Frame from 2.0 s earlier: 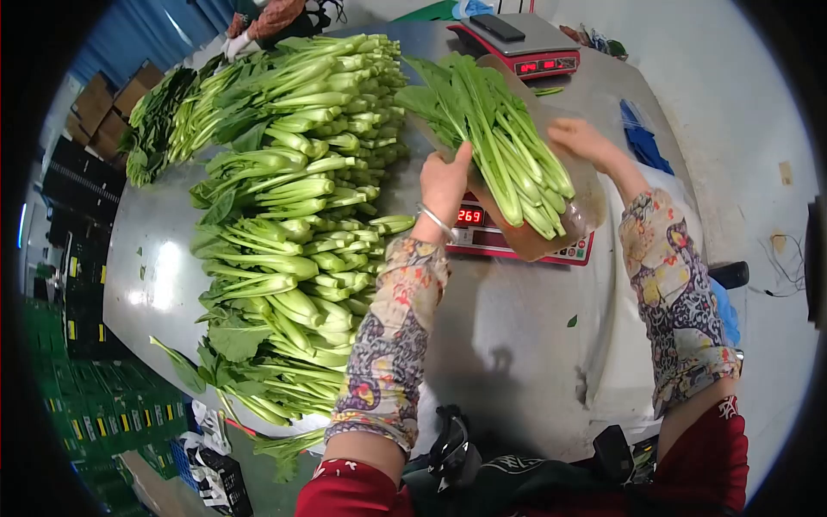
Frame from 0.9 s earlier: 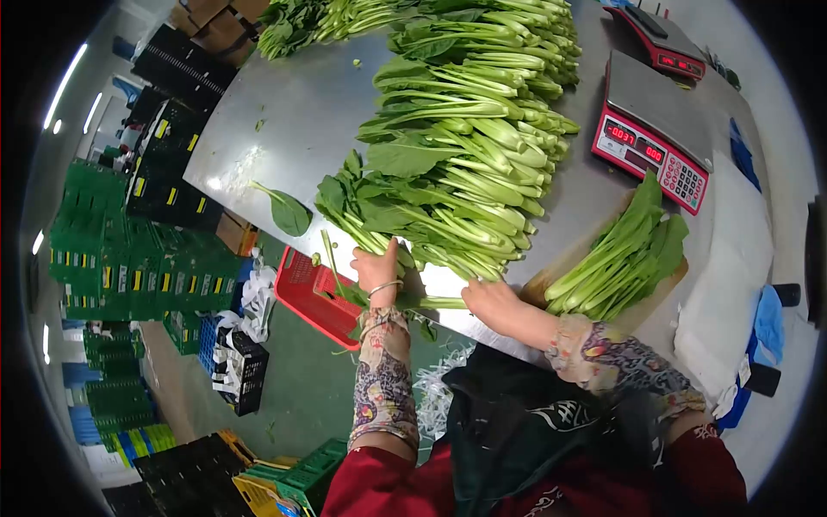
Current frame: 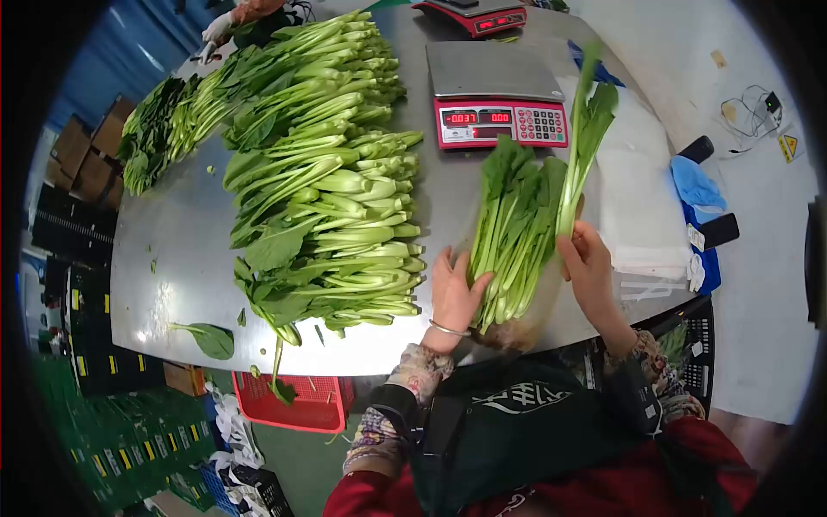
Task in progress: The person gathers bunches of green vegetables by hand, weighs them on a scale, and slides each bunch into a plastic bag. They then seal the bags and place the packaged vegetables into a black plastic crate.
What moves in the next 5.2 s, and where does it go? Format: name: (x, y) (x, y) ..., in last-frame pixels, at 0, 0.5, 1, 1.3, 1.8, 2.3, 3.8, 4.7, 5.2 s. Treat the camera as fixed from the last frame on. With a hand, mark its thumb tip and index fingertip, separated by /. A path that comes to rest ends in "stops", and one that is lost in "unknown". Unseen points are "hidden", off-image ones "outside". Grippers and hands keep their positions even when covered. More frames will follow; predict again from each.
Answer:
bunch of leafy greens: (514, 233) (511, 236) (550, 256) (564, 265) (686, 277) (697, 296) (665, 271) (669, 149) (568, 155)
brown plastic sheet: (536, 297) (549, 288) (601, 299) (617, 271) (714, 248) (724, 264) (672, 255) (690, 145) (607, 113)
clear plastic bag: hidden hidden hidden hidden (663, 173) (673, 206) (681, 244) (671, 184) (578, 124)
slender green vegetable stalk: (581, 149) (553, 215) (600, 246) hidden hidden hidden hidden hidden hidden
broad-leafed vegetable stalks: (336, 211) (318, 195) stops
left hand: (483, 275)/(460, 245) (473, 253)/(463, 235) (499, 266)/(500, 242) (517, 286)/(531, 262) (623, 220)/(625, 208) (646, 212)/(647, 210) (661, 346)/(676, 332) (638, 164)/(704, 208) (571, 137)/(556, 104)
right hand: (559, 241)/(557, 232) (562, 252)/(535, 224) (593, 305)/(556, 298) (576, 270)/(536, 246) (699, 314)/(705, 273) (706, 311)/(708, 281) (664, 303)/(679, 282) (705, 210)/(700, 179) unknown

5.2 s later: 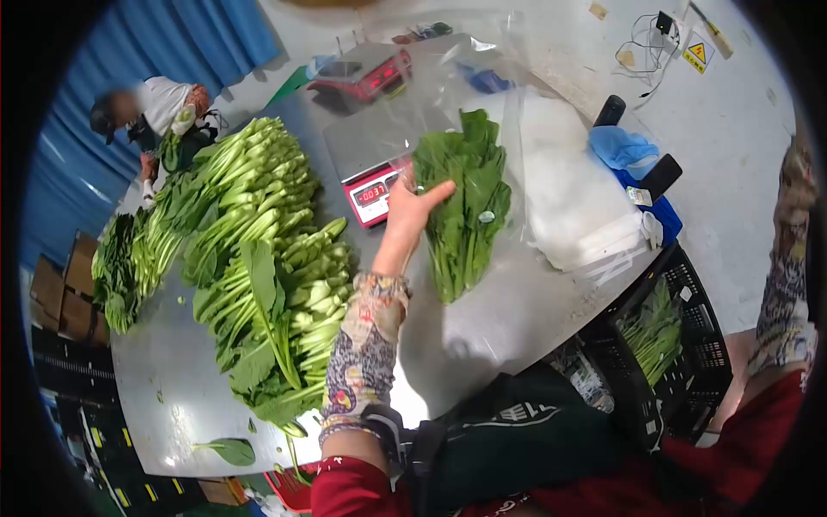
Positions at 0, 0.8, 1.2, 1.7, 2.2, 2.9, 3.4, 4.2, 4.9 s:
bunch of leafy greens: (463, 200) (479, 286) (498, 295) (462, 299) (467, 311) (469, 314) (668, 294) (656, 346) hidden
brown plastic sheet: (482, 143) (423, 144) stops
clear plastic bag: (468, 162) (481, 307) (509, 322) (477, 335) (472, 324) (473, 326) (680, 291) (653, 349) hidden
left hand: (453, 187)/(434, 159) (521, 393)/(526, 398) (533, 402)/(538, 406) (433, 439)/(422, 420) (431, 395)/(441, 402) (435, 374)/(428, 351) (629, 312)/(628, 303) (663, 337)/(661, 327) (295, 372)/(273, 375)

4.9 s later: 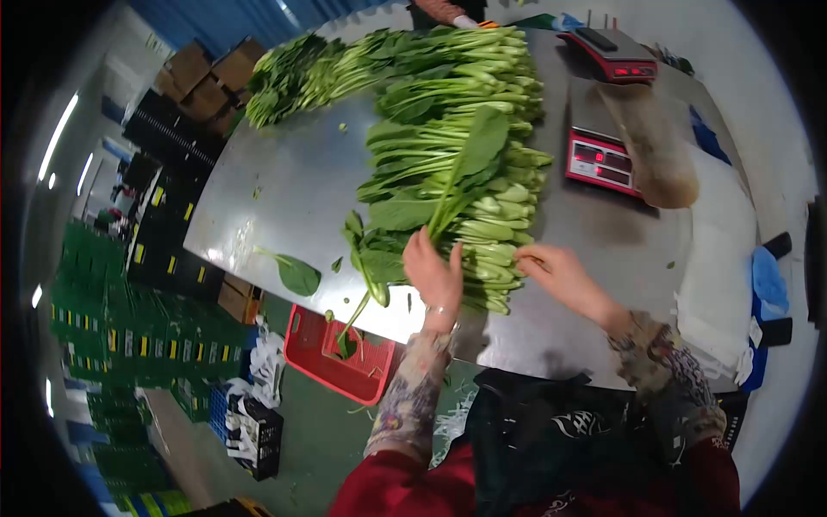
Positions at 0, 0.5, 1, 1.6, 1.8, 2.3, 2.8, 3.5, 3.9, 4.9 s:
brown plastic sheet: (653, 145) (653, 145) (653, 145) (653, 145) (653, 145) (653, 145) (653, 145) (653, 145) (653, 145) (608, 307)
bunch of leafy greens: (439, 258) (425, 265) (429, 270) (430, 277) (433, 273) (413, 271) (541, 105) (628, 108) (631, 114) (611, 267)
small handful of leafy stalks: hidden hidden hidden hidden hidden hidden hidden (612, 77) (546, 98) hidden
left hand: (445, 242)/(425, 230) (368, 278)/(354, 278) (376, 302)/(371, 302) (454, 299)/(437, 291) (455, 280)/(445, 272) (438, 290)/(440, 277) (596, 138)/(557, 109) (625, 107)/(617, 104) (530, 91)/(536, 82) (584, 262)/(571, 242)
right hand: (525, 261)/(522, 254) (480, 285)/(472, 246) (480, 292)/(480, 252) (478, 284)/(486, 251) (469, 291)/(485, 261) (455, 303)/(470, 274) (598, 169)/(611, 122) (644, 131)/(655, 115) (683, 138)/(681, 145) (614, 341)/(623, 304)

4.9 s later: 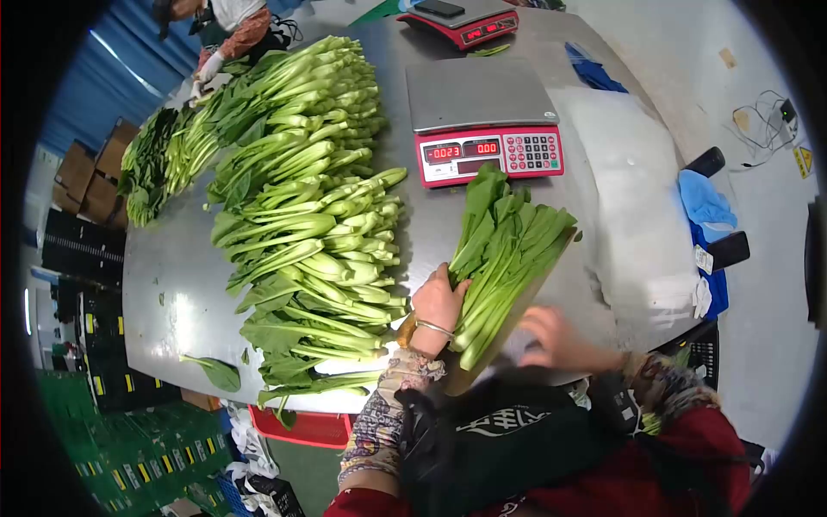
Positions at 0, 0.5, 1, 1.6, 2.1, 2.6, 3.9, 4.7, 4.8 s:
brown plastic sheet: (510, 317) (519, 338) (605, 385) (676, 343) (675, 303) (667, 263) (629, 275) (511, 88) (513, 93)
bunch of leafy greens: (507, 265) (531, 309) (600, 385) (675, 360) (675, 322) (663, 286) (601, 266) (514, 274) (515, 288)
clear plastic bag: hidden hidden (662, 241) (663, 255) (668, 263) (665, 260) (621, 283) (526, 315) (527, 323)
left hand: (466, 282)/(445, 266) (491, 326)/(489, 314) (648, 273)/(649, 259) (650, 237)/(649, 236) (669, 224)/(669, 221) (691, 356)/(700, 348) (544, 359)/(501, 263) (490, 361)/(526, 343) (480, 372)/(488, 343)
right hand: (524, 358)/(521, 320) (523, 346)/(480, 302) (591, 392)/(587, 371) (679, 385)/(690, 348) (679, 347)/(697, 310) (671, 309)/(690, 282) (670, 335)/(678, 314) (550, 172)/(540, 148) (541, 187)/(536, 159)

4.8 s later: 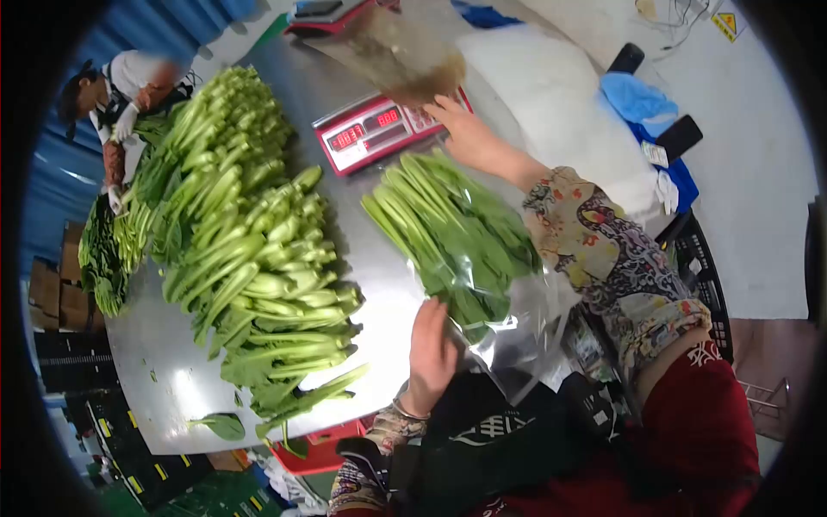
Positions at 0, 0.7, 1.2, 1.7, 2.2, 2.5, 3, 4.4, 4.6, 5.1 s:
bunch of leafy greens: (452, 239) (474, 257) (483, 260) (481, 258) (470, 254) (466, 257) (476, 254) (498, 262) (497, 267) (494, 268)
clear plastic bag: (478, 271) (490, 290) (497, 286) (495, 287) (481, 286) (478, 287) (488, 278) (510, 292) (510, 297) (505, 297)
left hand: (449, 338)/(443, 305) (492, 380)/(507, 386) (484, 379)/(498, 386) (499, 378)/(513, 388) (479, 390)/(488, 399) (449, 381)/(445, 363) (469, 301)/(472, 274) (461, 376)/(470, 359) stops
right hand: (444, 131)/(430, 106) (521, 405)/(521, 397) (526, 400)/(525, 395) (536, 399)/(539, 394) (620, 425)/(621, 414) (597, 374)/(602, 370) (577, 323)/(576, 327) (612, 321)/(595, 326) (607, 345)/(606, 344) (583, 307)/(570, 303)

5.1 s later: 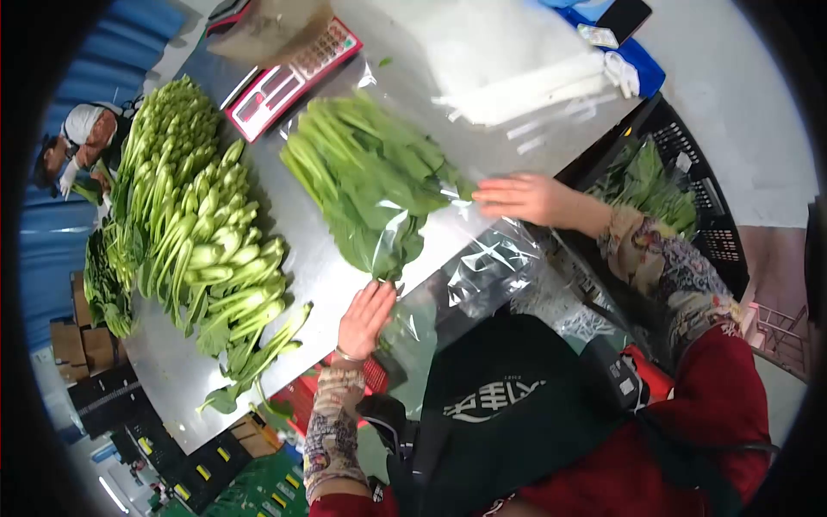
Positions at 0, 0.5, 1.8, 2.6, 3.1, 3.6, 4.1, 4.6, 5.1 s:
bunch of leafy greens: (368, 181) (377, 184) (667, 216) (717, 244) (687, 238) hidden hidden hidden hidden
clear plastic bag: (390, 209) (378, 198) (676, 202) (717, 240) (687, 238) hidden hidden hidden hidden
bunch of leafy greens: hidden hidden hidden hidden hidden (253, 332) (223, 322) (160, 391) (188, 34)
left hand: (389, 316)/(393, 292) (330, 266)/(341, 270) (556, 215)/(545, 201) (659, 261)/(654, 250) (636, 232)/(631, 218) (269, 336)/(280, 351) (231, 314)/(239, 315) (194, 393)/(198, 371) (202, 32)/(212, 41)
right hand: (512, 209)/(491, 206) (483, 195)/(483, 213) (755, 195)/(733, 168) (685, 270)/(673, 272) (678, 287)/(679, 279) (497, 170)/(489, 164) (237, 307)/(268, 295) (204, 387)/(182, 353) (229, 16)/(235, 13)

